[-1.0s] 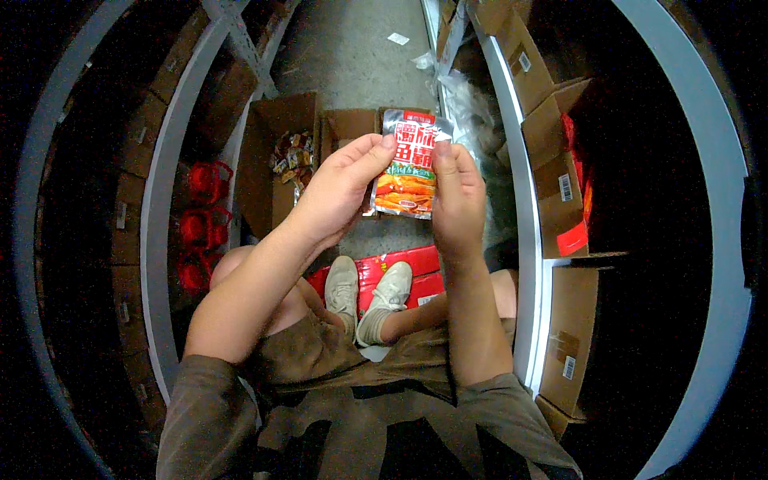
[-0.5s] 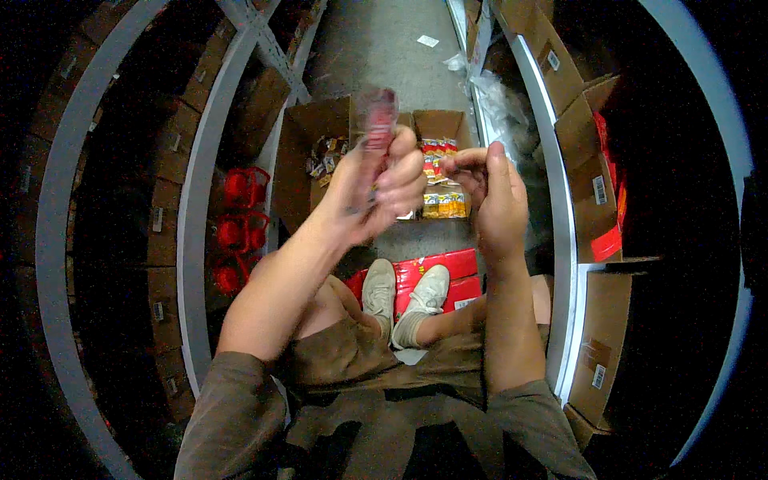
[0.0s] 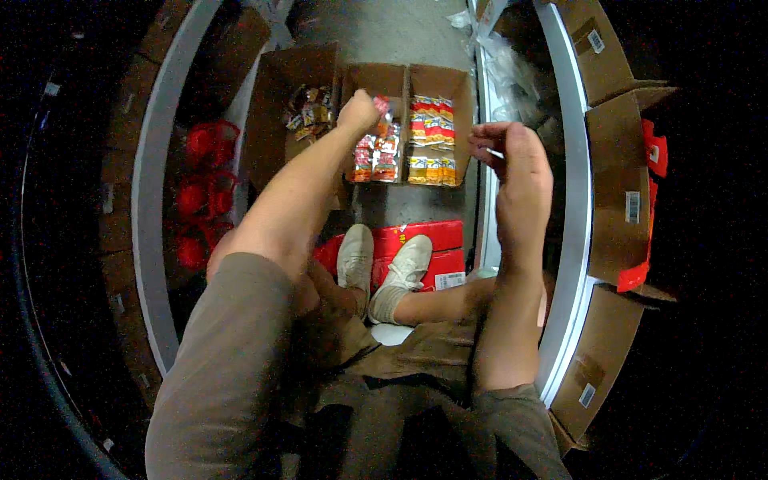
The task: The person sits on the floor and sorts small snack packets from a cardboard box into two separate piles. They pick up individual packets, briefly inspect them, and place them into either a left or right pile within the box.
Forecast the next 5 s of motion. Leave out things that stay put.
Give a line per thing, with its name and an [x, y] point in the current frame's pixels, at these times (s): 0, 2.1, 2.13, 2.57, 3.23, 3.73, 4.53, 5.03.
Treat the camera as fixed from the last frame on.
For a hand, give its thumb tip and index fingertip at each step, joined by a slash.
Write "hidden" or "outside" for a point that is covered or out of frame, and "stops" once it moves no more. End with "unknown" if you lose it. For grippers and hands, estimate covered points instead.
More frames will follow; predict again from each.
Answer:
red and silver fish snack packet: [382, 113] [366, 124] stops
gold and white peanut packet: hidden [400, 122] [400, 126] [431, 145] [441, 140] [440, 119] [431, 165] [422, 164]
left hand: [373, 105]/[362, 99] [355, 114]/[357, 108] [364, 114]/[365, 114] [426, 166]/[422, 105] [424, 166]/[416, 148] [421, 126]/[409, 129] [352, 102]/[340, 78] [243, 120]/[251, 122]
right hand: [515, 127]/[484, 132] [423, 148]/[415, 140] [429, 149]/[420, 143] [460, 154]/[443, 147] [462, 128]/[445, 125] [445, 127]/[437, 116] [437, 169]/[442, 165] [418, 169]/[429, 168]

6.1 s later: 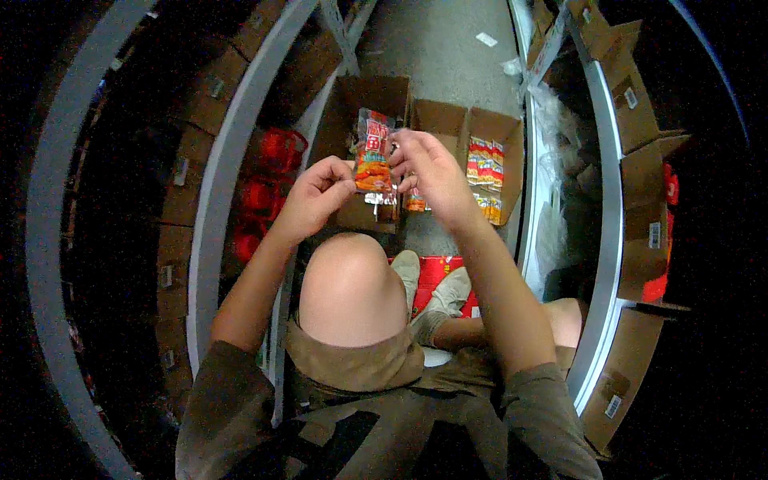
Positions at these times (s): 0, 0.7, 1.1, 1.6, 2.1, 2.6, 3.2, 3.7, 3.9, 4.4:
red and silver fish snack packet: [374, 151] [416, 185] [412, 172] [466, 150] [426, 176] stops
brown and white peanut packet: hidden hidden hidden hidden hidden hidden hidden [369, 127] [373, 118] [446, 174]
left hand: [349, 185]/[345, 187] [393, 162]/[401, 162] [393, 151]/[384, 169] [456, 145]/[449, 143] [447, 173]/[430, 168] [437, 174]/[426, 166] [368, 130]/[373, 132] [381, 123]/[376, 124] [365, 132]/[362, 124] [432, 176]/[432, 172]
right hand: [411, 135]/[399, 142] [452, 155]/[444, 134] [443, 128]/[428, 134] [471, 146]/[469, 146] [479, 175]/[478, 176] [475, 168]/[473, 170] [482, 167]/[479, 169] [484, 164]/[481, 168] [465, 157]/[462, 157] [443, 166]/[439, 161]

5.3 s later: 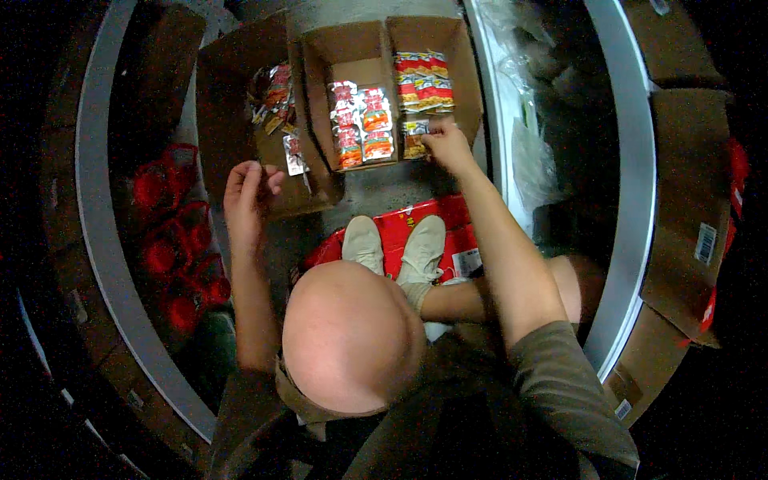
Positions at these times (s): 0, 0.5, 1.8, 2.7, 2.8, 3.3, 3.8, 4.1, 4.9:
gold and white peanut packet: hidden hidden [324, 143] [414, 124] [411, 125] [410, 125] [408, 124] [417, 120] hidden
left hand: [255, 165]/[260, 163] [286, 152]/[273, 145] [312, 182]/[312, 169] [247, 189]/[240, 175] [248, 189]/[242, 175] [265, 187]/[260, 174] [262, 186]/[257, 171] [249, 141]/[245, 134] [253, 157]/[247, 151]
right hand: [421, 135]/[432, 130] [413, 140]/[427, 136] [322, 148]/[317, 143] [421, 112]/[421, 102] [415, 115]/[416, 106] [415, 114]/[417, 109] [417, 110]/[415, 105] [419, 117]/[420, 107] [341, 101]/[346, 75]

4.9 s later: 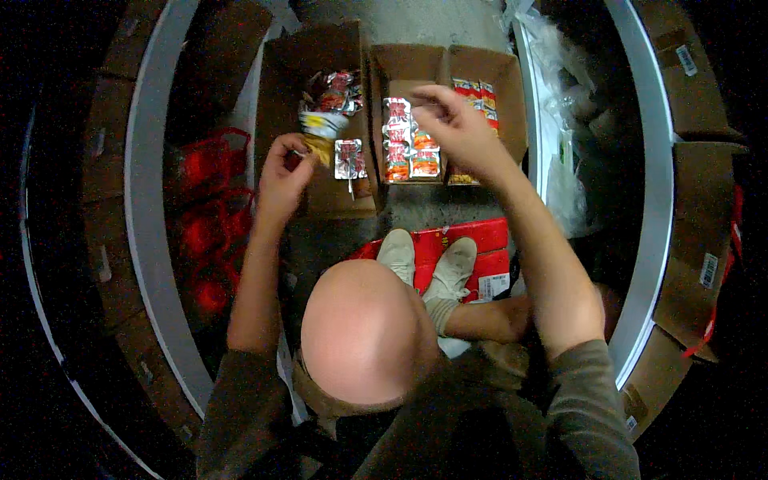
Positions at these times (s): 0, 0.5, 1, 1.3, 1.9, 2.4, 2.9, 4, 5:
gold and white peanut packet: [319, 134] [356, 156] [386, 115] [471, 80] [464, 138] hidden hidden hidden hidden
brown and white peanut packet: hidden hidden hidden hidden hidden hidden hidden [538, 242] [552, 193]
left hand: [311, 156]/[306, 149] [317, 138]/[299, 102] [354, 132]/[333, 105] [369, 104]/[349, 82] [328, 159]/[314, 150] [313, 104]/[306, 119] [323, 104]/[308, 102] [529, 235]/[496, 199] [486, 150]/[475, 134]
right hand: [413, 117]/[416, 93] [380, 149]/[389, 154] [421, 96]/[411, 98] [471, 79]/[480, 73] [461, 135]/[460, 121] [469, 133]/[472, 117] [470, 124]/[475, 109] [568, 272]/[558, 229] [595, 225]/[596, 201]

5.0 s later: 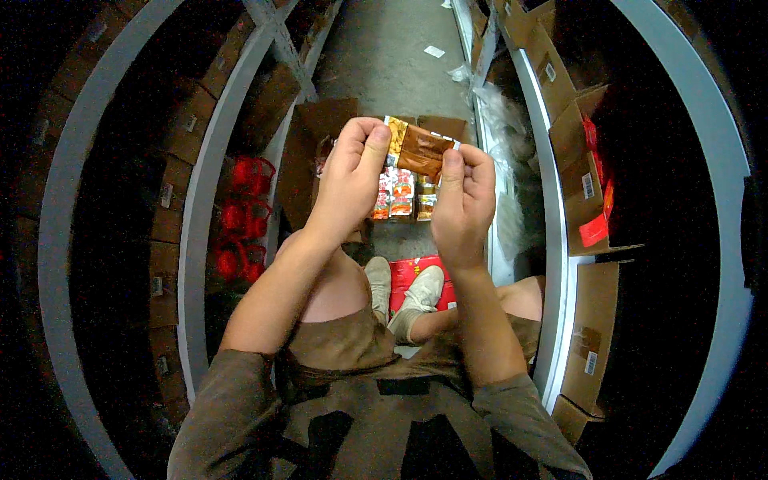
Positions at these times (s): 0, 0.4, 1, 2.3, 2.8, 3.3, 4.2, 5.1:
brown and white peanut packet: [420, 149] [403, 151] [450, 149] [444, 179] [431, 169] [420, 167] [393, 169] [437, 182]
left hand: [383, 130]/[387, 133] [372, 136]/[403, 144] [416, 168]/[422, 166] [407, 166]/[412, 174] [401, 158]/[405, 163] [394, 149]/[401, 159] [406, 144]/[404, 141] [332, 108]/[332, 102]
right hand: [446, 158]/[449, 152] [390, 196]/[393, 185] [470, 144]/[461, 141] [448, 160]/[435, 177] [406, 179]/[416, 162] [436, 172]/[412, 162] [437, 162]/[431, 151] [432, 187]/[440, 188]

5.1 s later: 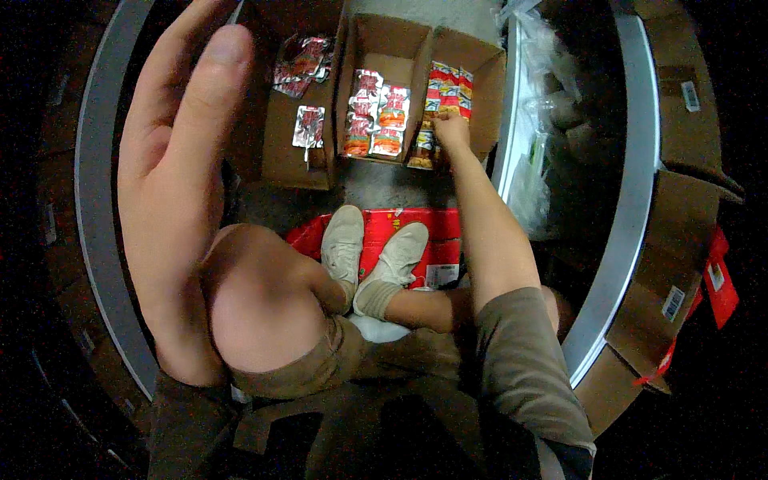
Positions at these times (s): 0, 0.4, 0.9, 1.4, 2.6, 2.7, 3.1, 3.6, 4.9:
red and silver fish snack packet: [308, 126] [308, 126] [308, 126] [306, 133] outside outside [568, 469] [586, 161] [368, 120]
left hand: [263, 10]/outside outside [304, 92]/[292, 84] [314, 132]/[308, 130] [453, 371]/[463, 402] [454, 329]/[495, 350] [492, 278]/[502, 253] [108, 70]/outside [207, 37]/[225, 30]
right hand: [431, 118]/[440, 118] [432, 124]/[440, 124] [461, 115]/[464, 117] [448, 113]/[448, 116] [513, 372]/[511, 301] [499, 372]/[480, 330] [561, 307]/[541, 280] [573, 137]/[564, 125] [378, 130]/[387, 133]

